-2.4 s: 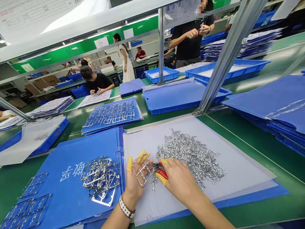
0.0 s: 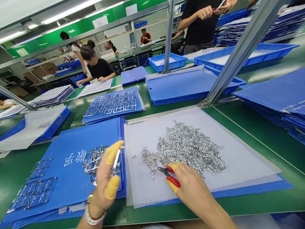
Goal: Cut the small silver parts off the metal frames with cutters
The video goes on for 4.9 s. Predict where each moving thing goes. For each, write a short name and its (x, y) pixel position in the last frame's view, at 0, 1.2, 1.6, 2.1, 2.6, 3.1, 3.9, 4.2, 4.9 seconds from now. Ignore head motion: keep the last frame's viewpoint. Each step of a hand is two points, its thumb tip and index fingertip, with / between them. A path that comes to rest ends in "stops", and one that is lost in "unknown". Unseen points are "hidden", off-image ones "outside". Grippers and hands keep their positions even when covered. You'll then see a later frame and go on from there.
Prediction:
red-handled cutters: (170, 176) (170, 174) (172, 177) (167, 183) (181, 181) (179, 185) (177, 184) (170, 170) (161, 162)
small silver part: hidden hidden hidden hidden hidden hidden (145, 169) (153, 166) (154, 165)
left hand: (118, 166)/(119, 144) (120, 191)/(125, 184) (148, 166)/(147, 168) (148, 169)/(148, 166) (148, 169)/(151, 166) (150, 169)/(152, 168) (150, 168)/(151, 167) (154, 164)/(150, 152) (156, 168)/(157, 168)
right hand: (171, 178)/(166, 170) (164, 173)/(162, 164) (165, 175)/(164, 166) (166, 183)/(161, 172) (174, 179)/(171, 167) (172, 181)/(169, 169) (171, 181)/(168, 170) (165, 169)/(162, 160) (156, 163)/(152, 154)

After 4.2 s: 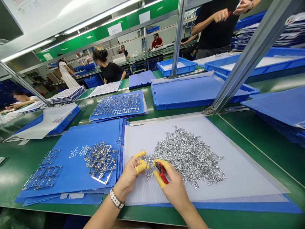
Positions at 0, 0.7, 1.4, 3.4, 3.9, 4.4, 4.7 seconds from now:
red-handled cutters: (162, 172) (155, 164) (157, 163) hidden (160, 179) (149, 164) (149, 164)
silver metal grid frame: (49, 177) (49, 177) (49, 177) (55, 175) (127, 156) (141, 160) (141, 160)
left hand: (147, 164)/(146, 154) (149, 168)/(151, 169) (147, 165)/(148, 169) (68, 170)/(61, 160) (117, 142)/(131, 136) (136, 147)/(146, 143) (137, 148)/(146, 143)
right hand: (158, 171)/(155, 161) (150, 164)/(147, 156) (151, 162)/(151, 152) unknown

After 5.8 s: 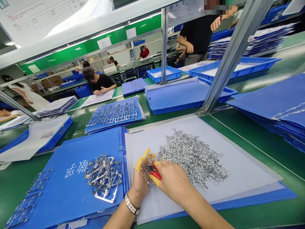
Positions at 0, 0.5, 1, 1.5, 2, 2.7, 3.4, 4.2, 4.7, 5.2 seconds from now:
red-handled cutters: (155, 172) (159, 166) (160, 167) (160, 170) (159, 176) (155, 178) (154, 177) (155, 174) (153, 167) (154, 168)
left hand: (142, 157)/(149, 151) (141, 156)/(151, 152) (141, 157)/(150, 153) (138, 155)/(149, 151) (135, 155)/(144, 149) (135, 156)/(144, 150) (133, 155)/(137, 146) (137, 152)/(148, 148) (139, 154)/(145, 148) (140, 155)/(145, 148)
right hand: (155, 173)/(155, 167) (158, 165)/(159, 160) (161, 166)/(162, 162) (161, 171)/(163, 166) (159, 175)/(160, 168) (160, 178)/(156, 171) (158, 174)/(149, 167) (154, 174)/(150, 161) (151, 169)/(150, 160) (152, 170)/(152, 160)

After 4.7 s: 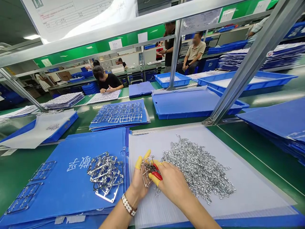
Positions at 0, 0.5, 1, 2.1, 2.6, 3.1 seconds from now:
red-handled cutters: (155, 172) (156, 172) (157, 173) (163, 171) (167, 176) (162, 177)
left hand: (142, 156)/(149, 151) (144, 157)/(149, 151) (145, 158)/(150, 152) (146, 159)/(156, 158) (141, 156)/(153, 155) (140, 156)/(153, 155)
right hand: (153, 173)/(153, 164) (154, 174)/(155, 164) (157, 175)/(158, 170) (163, 172)/(164, 168) (166, 179)/(165, 169) (162, 177)/(164, 174)

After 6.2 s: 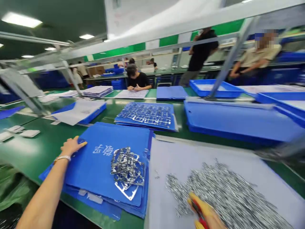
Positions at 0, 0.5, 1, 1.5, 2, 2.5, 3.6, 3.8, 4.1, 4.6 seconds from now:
red-handled cutters: hidden (208, 218) (190, 204) (187, 201) (186, 201) (193, 198) (191, 201) (191, 202) (185, 206) (183, 206)
silver metal grid frame: (79, 142) (130, 156) (180, 192) (178, 191) (180, 192) (181, 194) (179, 190) (178, 187) stops
left hand: (90, 137)/(80, 135) (114, 142)/(132, 134) (170, 168)/(182, 168) (172, 172)/(181, 171) (174, 174)/(183, 172) (172, 172)/(188, 177) (168, 169)/(183, 173) (167, 168)/(181, 171) (166, 168)/(180, 170) (164, 168)/(177, 168)

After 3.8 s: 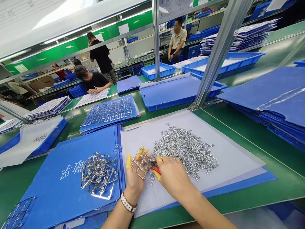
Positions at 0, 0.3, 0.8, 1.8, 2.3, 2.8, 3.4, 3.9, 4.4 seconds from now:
red-handled cutters: (155, 167) (152, 173) (151, 174) (148, 184) (151, 168) (151, 168) (158, 163) (156, 163) (160, 169)
silver metal grid frame: (142, 163) (141, 163) (141, 163) (143, 166) (143, 166) (144, 167) (146, 168) (146, 168) (144, 166)
left hand: (131, 152)/(143, 148) (131, 153)/(142, 148) (130, 154)/(140, 148) (132, 150)/(143, 145) (134, 153)/(145, 147) (135, 154)/(145, 147) (136, 154)/(146, 149) (137, 154)/(148, 150) (132, 153)/(145, 149)
right hand: (158, 168)/(159, 163) (153, 173)/(154, 167) (154, 173)/(152, 166) (147, 182)/(140, 171) (149, 169)/(150, 162) (149, 170)/(149, 163) (157, 164)/(158, 159) (154, 164)/(156, 159) (160, 168)/(160, 162)

